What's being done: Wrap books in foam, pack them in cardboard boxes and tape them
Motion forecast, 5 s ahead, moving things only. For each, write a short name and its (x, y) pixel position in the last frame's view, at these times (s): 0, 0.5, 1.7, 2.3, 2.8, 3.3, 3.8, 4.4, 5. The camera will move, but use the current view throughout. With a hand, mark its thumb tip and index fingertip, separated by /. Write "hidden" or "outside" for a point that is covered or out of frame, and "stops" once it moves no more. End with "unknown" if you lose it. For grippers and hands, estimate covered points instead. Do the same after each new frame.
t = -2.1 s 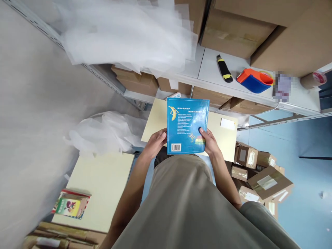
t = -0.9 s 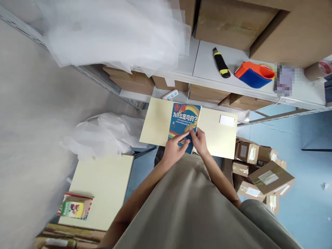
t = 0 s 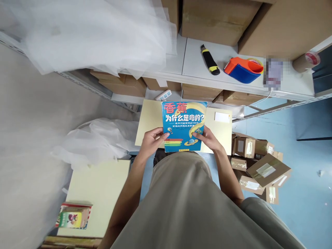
blue children's book: (184, 127) (186, 137) (177, 134) (177, 126) (194, 124) (151, 130) (139, 134) (154, 121) (153, 117)
left hand: (170, 133)/(170, 131) (168, 133)/(170, 133) (163, 134)/(162, 138) (169, 139)/(168, 137) (187, 146)/(193, 141) (141, 133)/(142, 131) unknown
right hand: (193, 133)/(189, 126) (196, 135)/(194, 129) (194, 131)/(198, 142) (185, 133)/(185, 129) (181, 130)/(179, 128) (165, 140)/(164, 139) (151, 150)/(150, 152) (158, 121)/(162, 124) (138, 125)/(143, 125)

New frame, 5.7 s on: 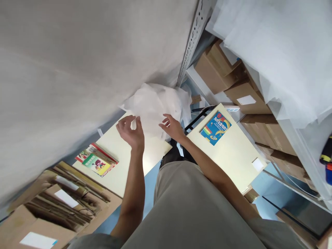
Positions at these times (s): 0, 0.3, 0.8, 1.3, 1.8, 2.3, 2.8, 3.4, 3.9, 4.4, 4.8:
white foam sheet: (145, 116) (144, 120) (179, 109) (219, 123) (220, 132) (221, 135) (220, 134) (219, 131) (240, 142) (238, 158) (235, 157)
left hand: (139, 117)/(133, 116) (149, 123)/(148, 124) (195, 136)/(200, 130) (211, 138)/(221, 140) (213, 144)/(216, 140) (211, 144)/(213, 136) (209, 136)/(210, 134) (213, 128)/(214, 131) (247, 159)/(248, 162) (217, 146)/(220, 139) (213, 143)/(212, 134)
right hand: (159, 124)/(160, 114) (158, 128)/(166, 104) (218, 128)/(222, 112) (244, 153)/(246, 146) (234, 154)/(234, 150) (232, 156)/(233, 151) (229, 154)/(229, 150) (226, 152)/(226, 148) (240, 157)/(245, 147) (257, 173)/(257, 169) (255, 180)/(252, 178)

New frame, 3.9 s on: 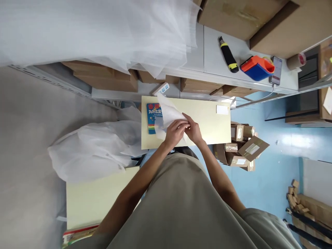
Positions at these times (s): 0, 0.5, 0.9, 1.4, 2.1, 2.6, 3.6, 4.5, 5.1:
blue children's book: (155, 118) (155, 118) (155, 118) (155, 118) (155, 118) (155, 118) (155, 118) (160, 116) (212, 120)
white foam sheet: (169, 118) (191, 126) (193, 123) (193, 125) (187, 125) (185, 124) (186, 125) (193, 125) (187, 123)
left hand: (185, 125)/(190, 126) (173, 131)/(171, 123) (171, 131)/(166, 124) (171, 131)/(166, 125) (165, 128)/(161, 122) (164, 127)/(161, 120) (147, 126)/(147, 123) (158, 123)/(151, 130) (207, 125)/(204, 128)
right hand: (183, 127)/(181, 116) (210, 125)/(209, 121) (224, 127)/(223, 126) (223, 128)/(222, 130) (212, 131)/(213, 127) (203, 131)/(206, 126) (171, 129)/(171, 130) (175, 126)/(174, 127) (223, 121)/(218, 120)

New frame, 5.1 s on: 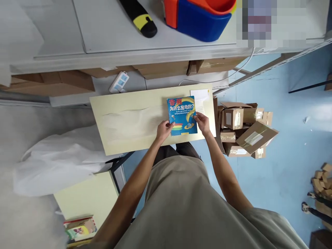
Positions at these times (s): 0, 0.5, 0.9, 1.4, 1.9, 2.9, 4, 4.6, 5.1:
blue children's book: (182, 116) (178, 117) (178, 116) (176, 117) (177, 117) (170, 115) (156, 124) (155, 123) (147, 126)
white foam sheet: (151, 123) (151, 123) (154, 122) (149, 123) (149, 123) (137, 124) (140, 124) (139, 126) (133, 128)
left hand: (174, 123)/(170, 127) (171, 124)/(170, 126) (172, 124)/(169, 126) (170, 124)/(167, 121) (176, 122)/(166, 117) (178, 129)/(174, 123) (146, 140)/(147, 137) (141, 136)/(143, 126) (136, 135)/(138, 127)
right hand: (193, 116)/(192, 114) (193, 114)/(192, 114) (201, 118)/(203, 120) (181, 124)/(180, 125) (187, 119)/(186, 118) (168, 113)/(173, 115) (143, 117)/(139, 113) (161, 126)/(167, 122) (147, 130)/(151, 129)

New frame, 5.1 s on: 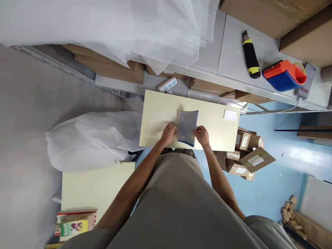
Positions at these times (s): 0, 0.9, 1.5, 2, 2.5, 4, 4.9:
blue children's book: (187, 127) (169, 126) (168, 126) (171, 126) (174, 126) (163, 116) (163, 116)
white foam sheet: (177, 126) (167, 124) (168, 125) (171, 123) (175, 124) (163, 114) (163, 114)
left hand: (174, 132)/(176, 126) (155, 128)/(154, 129) (159, 126)/(157, 124) (163, 126)/(161, 125) (165, 127)/(164, 120) (146, 150)/(142, 144) outside
right hand: (193, 130)/(196, 130) (157, 126)/(159, 125) (176, 128)/(178, 126) (170, 127)/(172, 125) (170, 126)/(171, 124) (172, 134)/(173, 132) (137, 239)/(139, 223)

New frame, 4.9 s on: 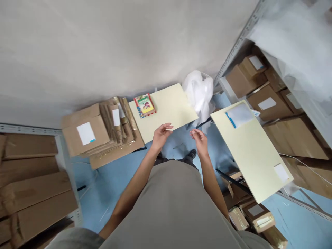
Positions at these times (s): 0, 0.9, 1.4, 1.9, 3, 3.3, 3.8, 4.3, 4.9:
large flattened cardboard box: (119, 149) (119, 149) (119, 149) hidden (124, 154) (128, 145) (126, 115) (143, 118) (203, 148)
stack of flattened cardboard boxes: (98, 129) (108, 131) (113, 132) (114, 134) (108, 136) (104, 135) (100, 133) (112, 128) (107, 122)
left hand: (172, 131)/(170, 125) (85, 140)/(68, 145) (90, 139)/(80, 136) (91, 137)/(82, 137) (90, 138)/(88, 139) (85, 138)/(86, 140) (77, 140)/(81, 141) (96, 136)/(97, 136) (156, 123)/(149, 103)
right hand: (192, 130)/(191, 130) (118, 141)/(123, 137) unknown

